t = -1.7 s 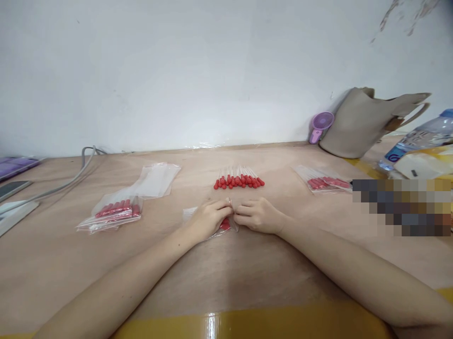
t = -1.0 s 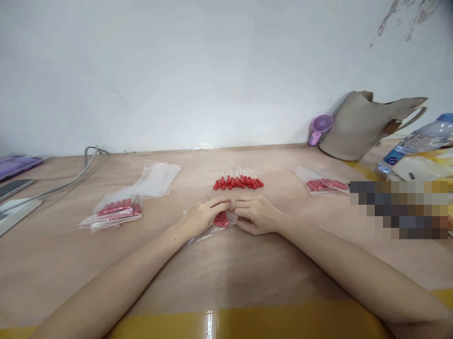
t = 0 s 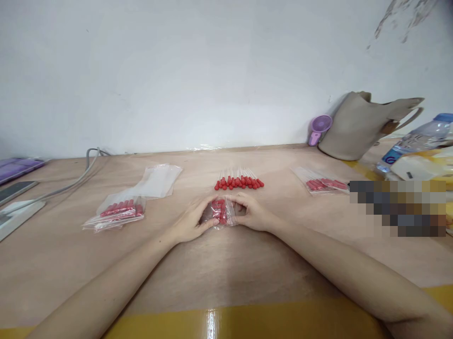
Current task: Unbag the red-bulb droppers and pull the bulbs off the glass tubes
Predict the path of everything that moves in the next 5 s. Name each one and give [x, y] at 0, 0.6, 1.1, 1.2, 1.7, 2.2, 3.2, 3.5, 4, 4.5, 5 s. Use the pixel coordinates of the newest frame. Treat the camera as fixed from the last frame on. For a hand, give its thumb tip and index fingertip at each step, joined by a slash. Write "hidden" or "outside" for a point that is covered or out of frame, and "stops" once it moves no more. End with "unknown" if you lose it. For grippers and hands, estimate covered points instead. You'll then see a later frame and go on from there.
bunch of red-bulb droppers: [219, 205] [216, 206] [219, 205] [219, 205] [225, 203] [231, 200] [264, 169] [259, 177] [259, 178] [264, 179] [264, 179]
right hand: [228, 224]/[221, 199] [219, 216]/[214, 207] [222, 206]/[219, 205] [222, 209]/[218, 206] [226, 207]/[225, 204] [232, 203]/[232, 197] [267, 172]/[261, 167] [267, 180]/[256, 176] [258, 183]/[254, 173] [258, 190]/[262, 170] [257, 189]/[262, 172]

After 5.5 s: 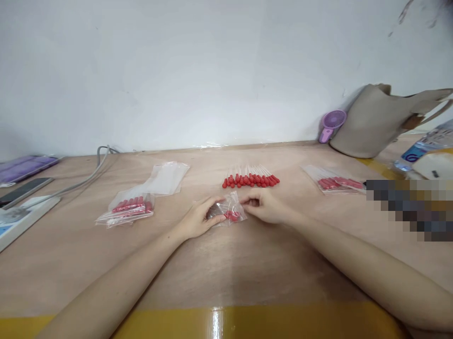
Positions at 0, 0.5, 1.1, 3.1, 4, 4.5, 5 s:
clear zip bag: [226, 209] [222, 209] [227, 211] [213, 216] [216, 217] [168, 176] [167, 175]
bunch of red-bulb droppers: [230, 215] [230, 210] [242, 198] [218, 180] stops
left hand: [225, 216]/[226, 200] [222, 211]/[223, 197] [223, 219]/[229, 198] [227, 175]/[219, 175] [219, 203]/[213, 204] [159, 174]/[159, 170] [185, 183]/[177, 180]
right hand: [244, 206]/[240, 207] [232, 221]/[228, 215] [245, 204]/[239, 199] [233, 219]/[229, 217] [233, 223]/[228, 209] [293, 173]/[304, 166] unknown

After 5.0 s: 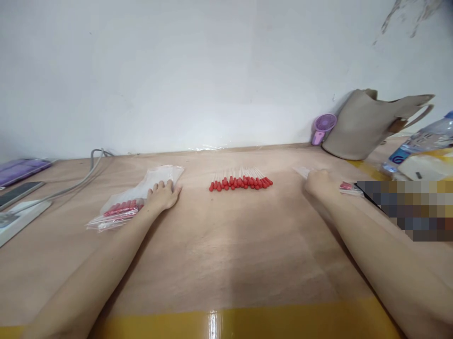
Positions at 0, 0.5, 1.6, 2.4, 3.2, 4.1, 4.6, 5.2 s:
clear zip bag: [329, 182] [330, 183] [212, 238] [206, 234] [207, 234] [208, 234] [209, 234] [206, 227]
bunch of red-bulb droppers: hidden hidden [223, 228] [216, 224] [216, 226] [216, 224] [216, 225] [213, 219]
bunch of red-bulb droppers: hidden hidden [220, 244] [214, 234] [214, 235] [214, 235] [215, 234] [212, 228]
left hand: [180, 186]/[172, 183] [191, 192]/[187, 183] [208, 201]/[212, 194] [219, 213]/[234, 208] [223, 216]/[231, 216] [222, 214]/[221, 220] [223, 214]/[223, 221] [212, 207]/[224, 210]

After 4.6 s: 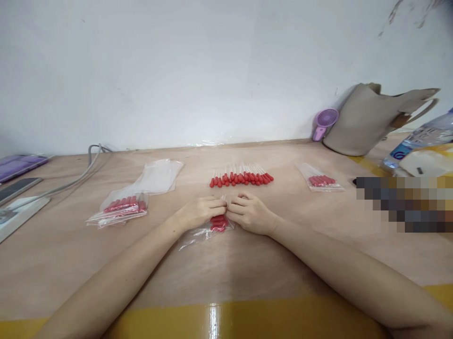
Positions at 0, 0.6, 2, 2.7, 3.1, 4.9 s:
clear zip bag: [210, 229] [207, 222] [213, 210] [213, 217] stops
bunch of red-bulb droppers: [217, 220] [214, 215] [224, 203] [255, 180] [224, 187] hidden
bunch of red-bulb droppers: [217, 229] [213, 224] hidden [217, 212] stops
left hand: [224, 210]/[224, 216] [213, 203]/[225, 205] [216, 214]/[217, 199] [215, 225]/[219, 206] [221, 181]/[230, 191] unknown
right hand: [230, 212]/[231, 217] [232, 206]/[224, 209] [226, 209]/[220, 204] [258, 177]/[258, 176] [234, 198]/[224, 196] [238, 202]/[232, 202]

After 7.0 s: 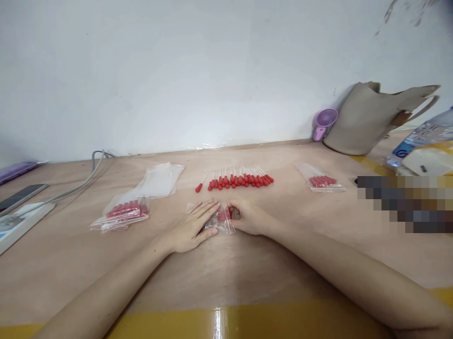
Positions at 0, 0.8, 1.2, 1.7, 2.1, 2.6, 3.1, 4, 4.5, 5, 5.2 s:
clear zip bag: [216, 219] [219, 219] [209, 222] [209, 222] [209, 222] [209, 222] [209, 222] [198, 225] [175, 198] [160, 180] [160, 180]
zip bag of red-bulb droppers: [321, 178] [321, 178] [321, 178] [321, 178] [321, 178] [321, 178] [321, 178] [321, 178] [321, 178] [321, 178] [293, 151]
bunch of red-bulb droppers: [223, 215] [258, 165] [217, 200] [200, 183] [197, 184] [203, 184] stops
left hand: [215, 231]/[221, 205] [217, 221]/[224, 209] [218, 191]/[218, 194] [210, 181]/[206, 175] [212, 184]/[203, 181] [216, 181]/[207, 182] [215, 180]/[207, 181] [198, 210]/[188, 209] unknown
right hand: [228, 221]/[226, 218] [261, 168]/[258, 163] [231, 215]/[218, 212] [238, 211]/[227, 208] [240, 211]/[228, 209] [239, 211]/[228, 208] [238, 213]/[228, 210] [234, 231]/[225, 222] [287, 180]/[297, 172] [302, 173]/[304, 175] [303, 157]/[300, 153]

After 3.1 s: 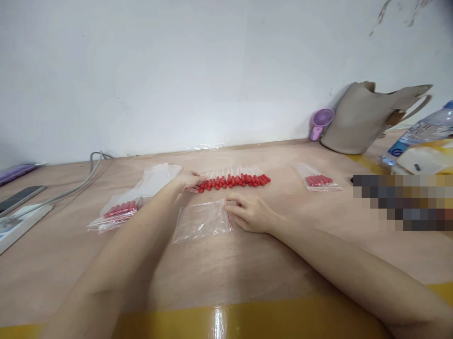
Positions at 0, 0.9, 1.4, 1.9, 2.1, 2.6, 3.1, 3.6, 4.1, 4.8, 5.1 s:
clear zip bag: [203, 220] [194, 224] [172, 198] [158, 181] stops
zip bag of red-bulb droppers: [317, 178] [317, 178] [317, 178] [316, 177] [287, 151] [199, 212] [215, 215] [219, 212] [219, 213] [214, 215] [216, 216]
left hand: [213, 180]/[205, 182] [195, 210]/[186, 209] unknown
right hand: [235, 213]/[225, 210] [230, 231]/[222, 222] [284, 180]/[294, 172] [299, 173]/[301, 175] [299, 156]/[296, 153] [226, 214]/[220, 214] [239, 199]/[240, 200] [234, 206]/[231, 199] [233, 210]/[228, 198] stops

